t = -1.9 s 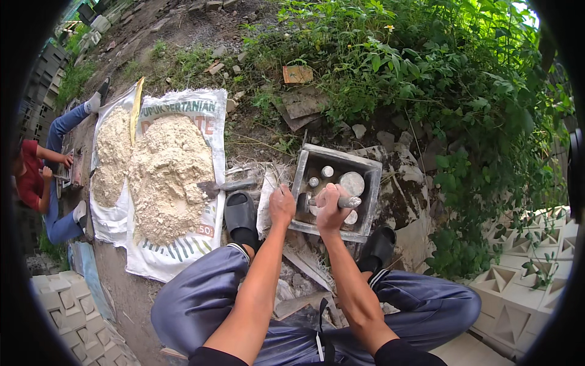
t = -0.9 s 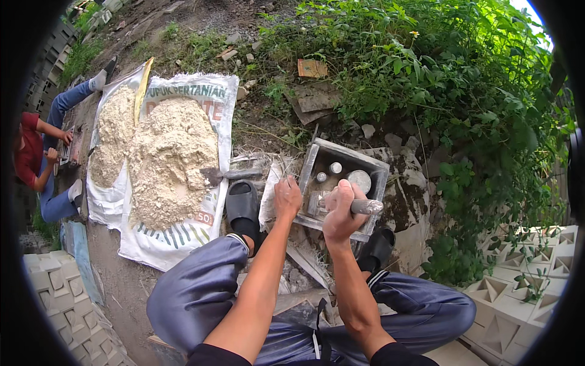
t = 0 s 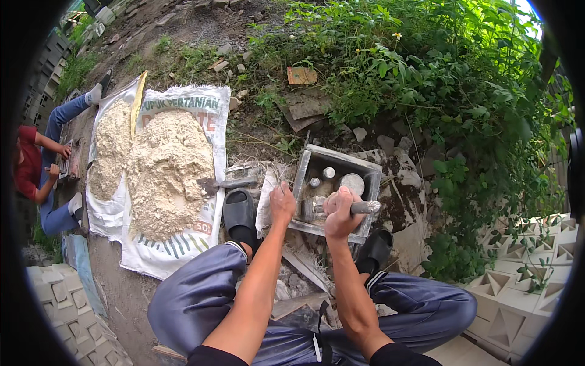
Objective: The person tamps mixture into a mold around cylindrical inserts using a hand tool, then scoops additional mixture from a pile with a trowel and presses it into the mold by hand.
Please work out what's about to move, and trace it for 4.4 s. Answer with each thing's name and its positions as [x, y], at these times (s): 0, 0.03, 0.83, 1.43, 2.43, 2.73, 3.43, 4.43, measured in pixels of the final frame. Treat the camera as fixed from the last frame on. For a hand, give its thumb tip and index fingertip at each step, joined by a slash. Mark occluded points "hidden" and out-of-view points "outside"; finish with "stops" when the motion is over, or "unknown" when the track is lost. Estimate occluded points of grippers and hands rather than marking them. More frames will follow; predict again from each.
metal tamping tool: [340, 208] [342, 208] [336, 206] [352, 233] [371, 237] [377, 234] [352, 222] [379, 229]
left hand: [286, 182]/[287, 189] [286, 182]/[287, 189] [281, 185]/[284, 191] [284, 183]/[287, 190] [300, 182]/[295, 185] [292, 183]/[290, 189] stops
right hand: [343, 188]/[339, 206] [349, 188]/[344, 207] [337, 182]/[327, 199] [361, 217]/[353, 239] [377, 224]/[373, 246] [381, 213]/[375, 238] [348, 204]/[346, 224] [377, 210]/[374, 229]

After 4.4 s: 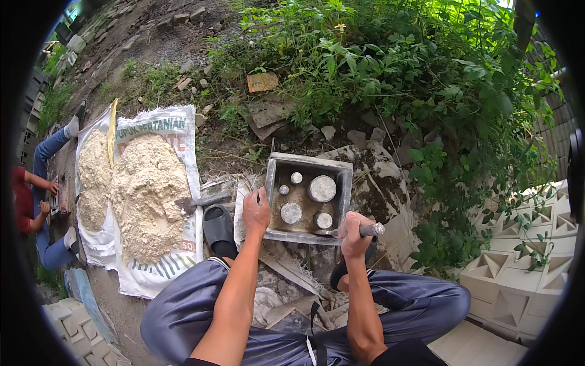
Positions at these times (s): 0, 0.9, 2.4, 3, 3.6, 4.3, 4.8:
metal tamping tool: [352, 231] [343, 224] [342, 229] [323, 236] [306, 224] [285, 230] [296, 230]
right hand: [347, 212]/[346, 231] [336, 207]/[336, 227] [341, 208]/[339, 229] [320, 221]/[320, 236] [298, 210]/[302, 229] [279, 214]/[283, 229] [288, 215]/[291, 232]

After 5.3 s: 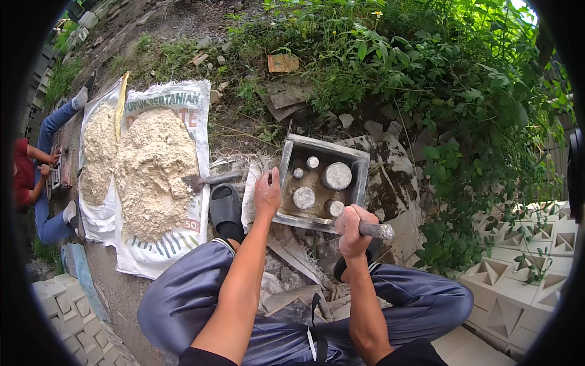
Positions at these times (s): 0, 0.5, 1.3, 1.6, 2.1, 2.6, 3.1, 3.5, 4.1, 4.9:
metal tamping tool: [354, 228] [367, 235] [367, 228] [359, 223] [366, 234] [367, 232] [358, 227] [360, 224] [334, 221] [328, 224]
left hand: [276, 171]/[274, 175] [290, 173]/[277, 176] [287, 172]/[276, 177] [288, 173]/[276, 180] [289, 174]/[277, 177] [288, 174]/[276, 177] [287, 173]/[275, 176] [289, 175]/[277, 178] [289, 175]/[277, 179] [279, 173]/[276, 176]
right hand: [349, 207]/[349, 228] [368, 219]/[363, 235] [361, 211]/[359, 229] [357, 206]/[354, 224] [368, 215]/[365, 235] [367, 214]/[364, 233] [358, 211]/[355, 229] [353, 207]/[351, 225] [331, 207]/[332, 221] [323, 209]/[325, 225]

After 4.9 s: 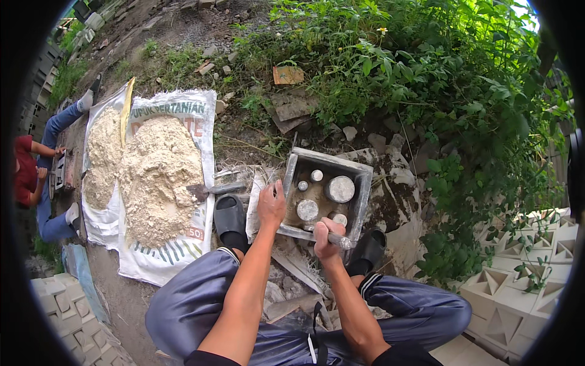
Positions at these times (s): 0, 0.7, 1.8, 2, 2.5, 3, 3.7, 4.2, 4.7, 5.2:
metal tamping tool: [327, 235] [330, 235] [325, 217] [331, 236] [342, 242] [324, 242] [330, 231] [331, 233] [313, 232] [298, 224]
left hand: [279, 183]/[276, 186] [276, 179]/[277, 195] [266, 185]/[268, 190] [283, 185]/[281, 188] [275, 185]/[277, 194] [275, 190]/[278, 196] [272, 192]/[276, 197] [270, 189]/[275, 194] [273, 188]/[279, 195] [268, 188]/[275, 196]
right hand: [323, 220]/[324, 236] [321, 218]/[324, 235] [333, 193]/[331, 210] [328, 214]/[324, 236] [342, 220]/[340, 245] [331, 228]/[325, 248] [332, 210]/[328, 235] [330, 209]/[328, 234] [316, 219]/[316, 236] [296, 213]/[300, 227]

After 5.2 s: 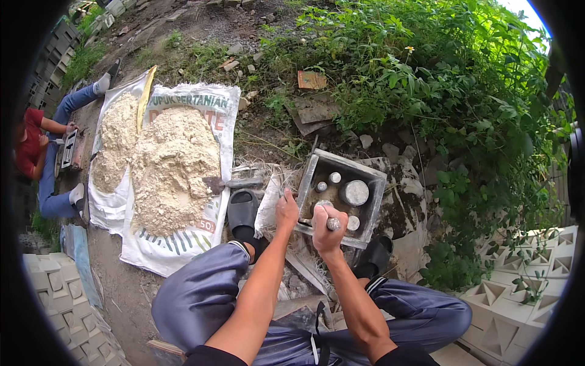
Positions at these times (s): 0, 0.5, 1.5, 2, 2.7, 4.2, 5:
metal tamping tool: [320, 222] [331, 225] [372, 243] [375, 245] [396, 248] [347, 237] [373, 229]
right hand: [319, 211]/[321, 226] [333, 205]/[332, 226] [377, 230]/[373, 247] [377, 231]/[375, 246] [398, 230]/[394, 249] [351, 223]/[351, 239] [376, 215]/[374, 231]

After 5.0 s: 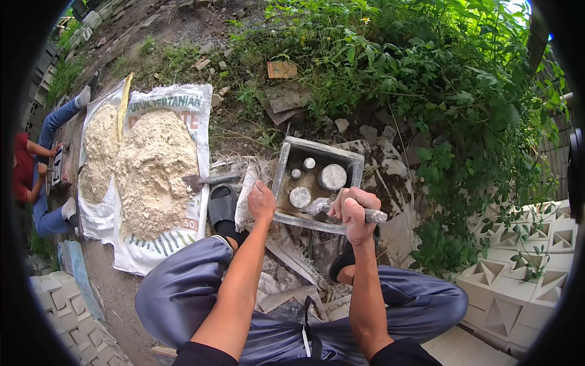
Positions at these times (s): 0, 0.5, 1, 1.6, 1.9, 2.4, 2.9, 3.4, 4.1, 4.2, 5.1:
metal tamping tool: [346, 210] [344, 209] [341, 203] [345, 207] [337, 213] [335, 206] [361, 224] [349, 225] [354, 228] [338, 226] [340, 222]
right hand: [347, 196]/[348, 213] [352, 188]/[346, 213] [334, 183]/[337, 202] [355, 184]/[350, 205] [352, 196]/[342, 214] [341, 189]/[340, 207] [362, 204]/[358, 227] [360, 210]/[353, 229] [364, 208]/[357, 232] [349, 211]/[344, 231] [350, 201]/[343, 225]

